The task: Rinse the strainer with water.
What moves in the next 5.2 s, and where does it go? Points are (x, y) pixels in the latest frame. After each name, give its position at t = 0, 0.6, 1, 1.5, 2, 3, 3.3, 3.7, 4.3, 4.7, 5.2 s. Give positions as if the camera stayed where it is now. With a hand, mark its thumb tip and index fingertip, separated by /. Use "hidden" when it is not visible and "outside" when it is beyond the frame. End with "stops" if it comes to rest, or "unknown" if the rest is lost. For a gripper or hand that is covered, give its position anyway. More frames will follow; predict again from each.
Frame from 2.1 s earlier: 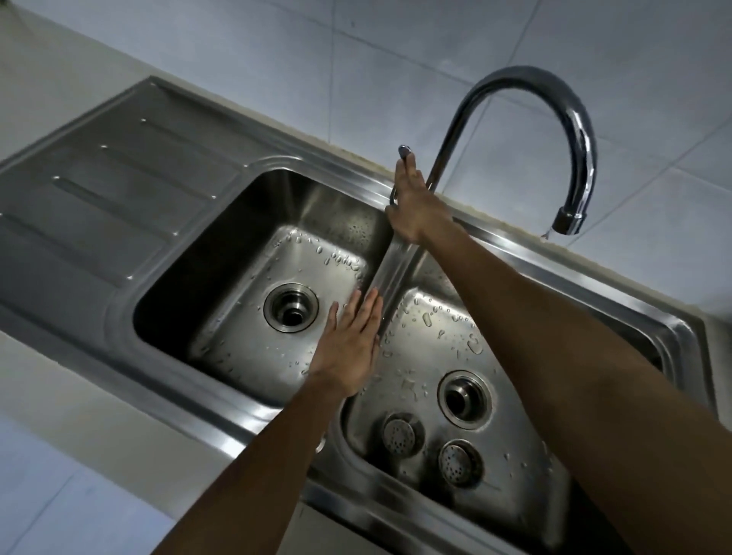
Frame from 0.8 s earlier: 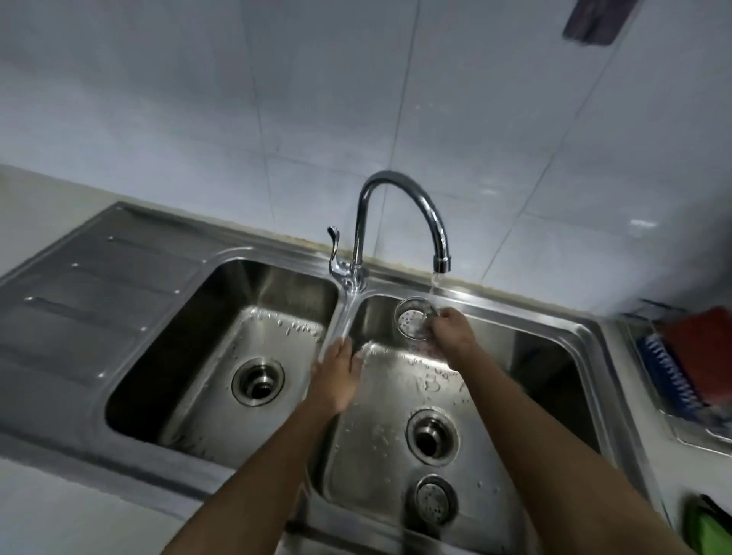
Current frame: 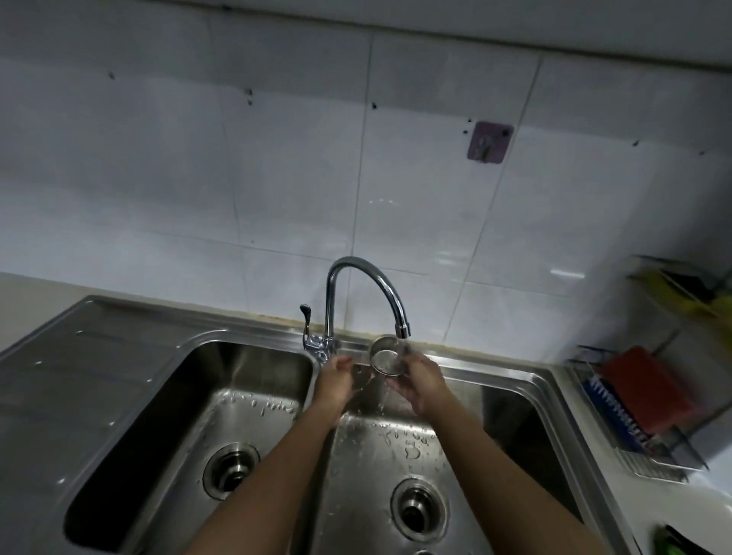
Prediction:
round metal sink strainer: (388, 356) (371, 368) (411, 362) (392, 375) (409, 365) (381, 412) (365, 516) outside outside stops
round metal sink strainer: outside outside outside outside outside outside outside outside (395, 419) (405, 384) (382, 378)
left hand: (349, 370)/(355, 360) (347, 350)/(378, 360) (399, 340)/(409, 344) (380, 346)/(394, 352) (394, 370)/(404, 378) (366, 408)/(371, 406) (349, 497)/(359, 493) outside (380, 403)/(388, 412) (381, 391)/(383, 382) (361, 382)/(365, 377)
right hand: (396, 352)/(393, 351) (386, 369)/(375, 347) (419, 356)/(411, 361) (401, 374)/(392, 365) (419, 372)/(408, 346) (391, 400)/(389, 402) (394, 468)/(399, 475) outside/(441, 553) (405, 417)/(406, 420) (418, 381)/(416, 369) (393, 377)/(391, 360)

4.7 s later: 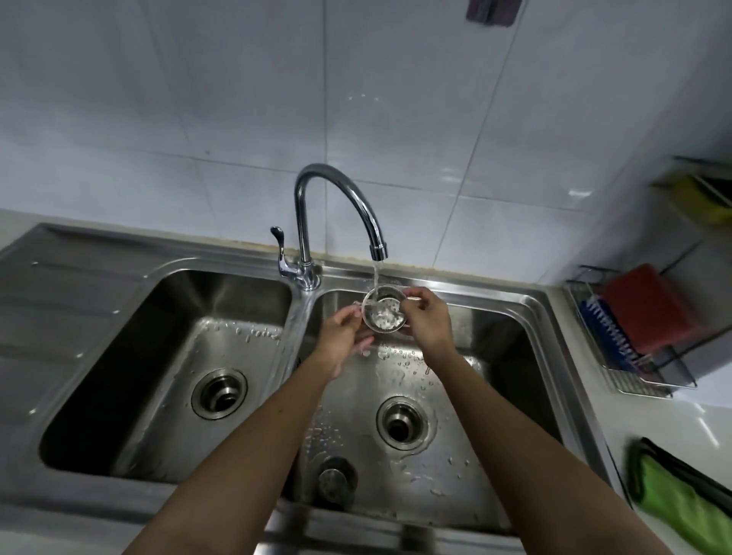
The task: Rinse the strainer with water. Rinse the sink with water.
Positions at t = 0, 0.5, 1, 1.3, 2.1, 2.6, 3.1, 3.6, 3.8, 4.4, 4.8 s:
round metal sink strainer: (385, 310) (360, 305) (405, 352) (409, 458) (399, 486) stops
curved chrome faucet spout: (323, 170) (323, 170) (323, 170) (323, 170) (323, 170) (301, 174) (233, 162) (255, 164) stops
left hand: (359, 318)/(363, 309) (337, 309)/(342, 304) (392, 371)/(398, 362) (408, 454)/(407, 462) (341, 416)/(351, 396) (281, 443)/(259, 399) (132, 419)/(96, 394) (116, 341)/(82, 316) (121, 336)/(87, 305) stops
right hand: (399, 307)/(397, 295) (370, 304)/(368, 285) (425, 359)/(409, 344) (416, 450)/(410, 443) (402, 393)/(397, 399) (308, 213)/(320, 202) (139, 226)/(206, 178) (234, 359)/(262, 346) (229, 360)/(262, 343) (215, 351)/(240, 327) (228, 351)/(240, 328)

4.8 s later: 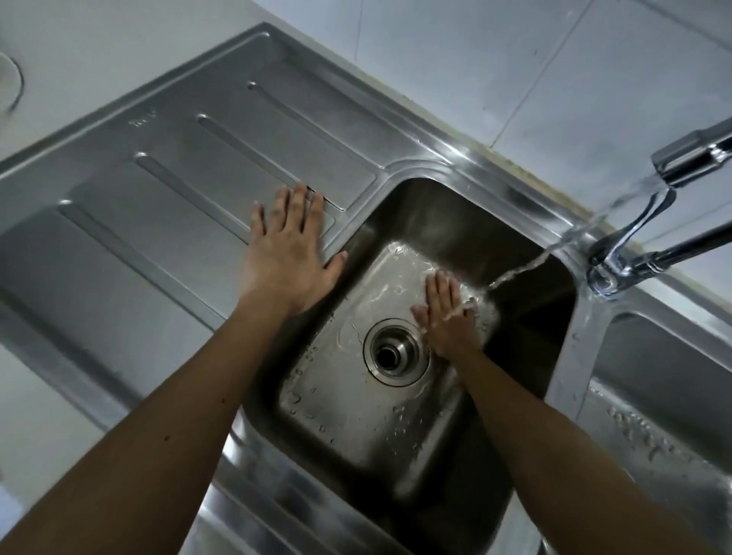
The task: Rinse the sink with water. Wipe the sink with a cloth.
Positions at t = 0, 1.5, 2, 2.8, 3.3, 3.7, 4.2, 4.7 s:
chrome faucet lever handle: (638, 222) (656, 213) (651, 223) (644, 238) stops
left hand: (347, 245)/(317, 183) (349, 249)/(346, 203) (349, 255)/(352, 202) outside/(627, 524) outside outside outside outside
right hand: (418, 302)/(436, 275) (665, 217)/(727, 159) (602, 237)/(679, 188) (704, 525)/(727, 479) outside outside outside outside

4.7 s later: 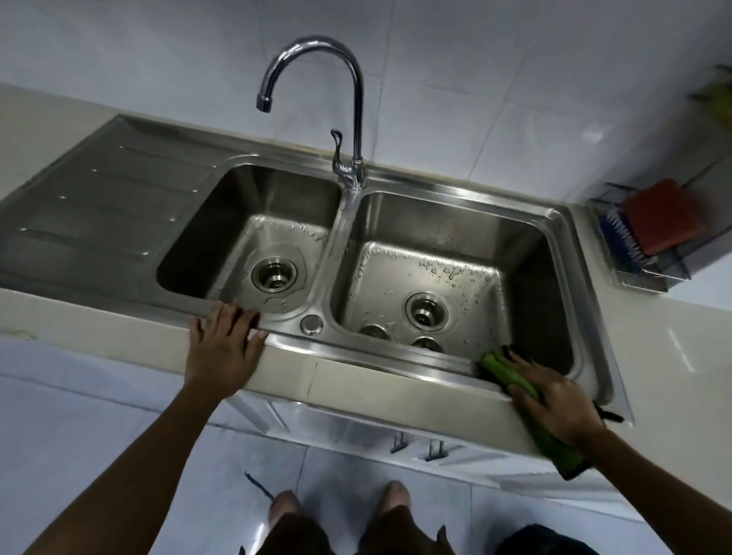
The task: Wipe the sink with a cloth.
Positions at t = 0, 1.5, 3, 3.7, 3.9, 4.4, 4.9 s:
green and black cloth: (540, 412) (322, 277) (168, 285) (151, 289) (126, 278) (129, 275) (158, 211)
left hand: (261, 331)/(252, 313) (158, 270)/(138, 268) (74, 269)/(90, 259) (78, 277)/(101, 261) (73, 276)/(98, 261) (66, 261)/(84, 256) (100, 189)/(98, 191)
right hand: (508, 387)/(499, 356) (308, 269)/(319, 239) (152, 306)/(143, 284) (164, 313)/(162, 290) (124, 296)/(118, 272) (152, 306)/(152, 295) (161, 226)/(156, 198)

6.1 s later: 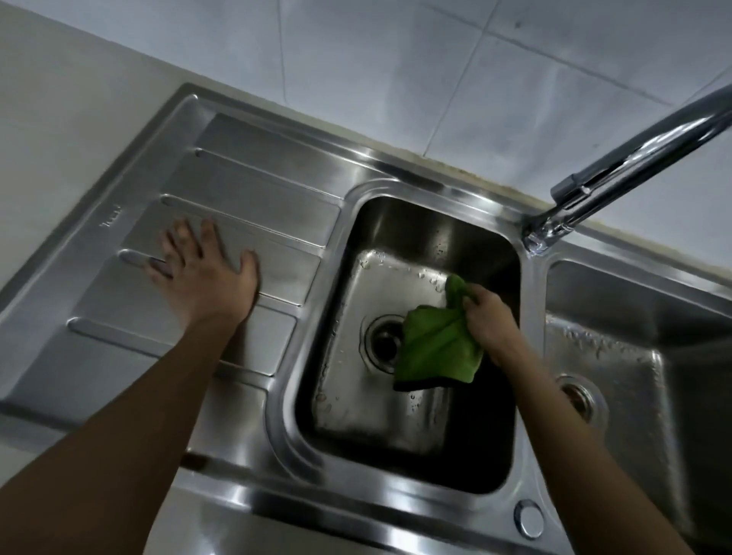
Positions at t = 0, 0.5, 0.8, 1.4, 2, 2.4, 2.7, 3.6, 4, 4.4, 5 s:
green and black cloth: (439, 341) (417, 365) (423, 314) (356, 329) (422, 363) (420, 295) (377, 279) (352, 374) (394, 283) (430, 346) (417, 449)
left hand: (245, 251)/(202, 221) (242, 248)/(199, 221) (242, 248)/(200, 220) (242, 244)/(200, 217) (237, 247)/(202, 221) (239, 247)/(204, 222) (239, 246)/(204, 222) (236, 248)/(203, 224) (236, 248)/(205, 225) (237, 250)/(205, 225) (254, 292)/(238, 256)
right hand: (467, 299)/(459, 284) (401, 351)/(428, 325) (408, 301)/(425, 275) (336, 357)/(333, 322) (402, 389)/(404, 350) (394, 291)/(412, 268) (355, 293)/(358, 256) (355, 403)/(321, 381) (395, 301)/(373, 265) (419, 364)/(418, 315) (408, 434)/(426, 426)

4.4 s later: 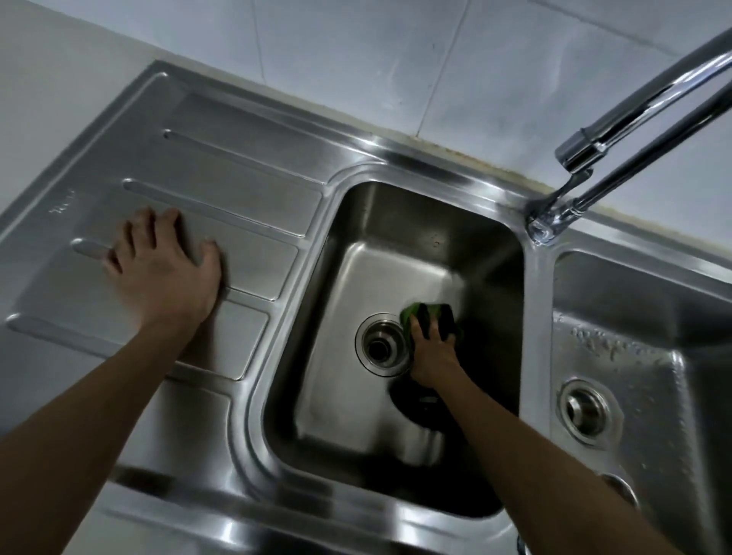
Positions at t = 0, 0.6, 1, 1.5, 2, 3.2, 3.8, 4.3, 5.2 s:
green and black cloth: (427, 349) (408, 464) outside outside outside (563, 352) (618, 361) (519, 373) (667, 417)
left hand: (206, 243)/(171, 216) (224, 289)/(208, 250) (406, 364)/(426, 345) (576, 378)/(571, 332) (570, 333)/(549, 285) (566, 308)/(560, 253) (541, 296)/(554, 252) stops
right hand: (414, 368)/(414, 316) (397, 448)/(420, 438) (586, 525)/(541, 492) outside outside (535, 357)/(540, 319) (595, 365)/(610, 331) (508, 401)/(489, 367) (643, 413)/(658, 385)

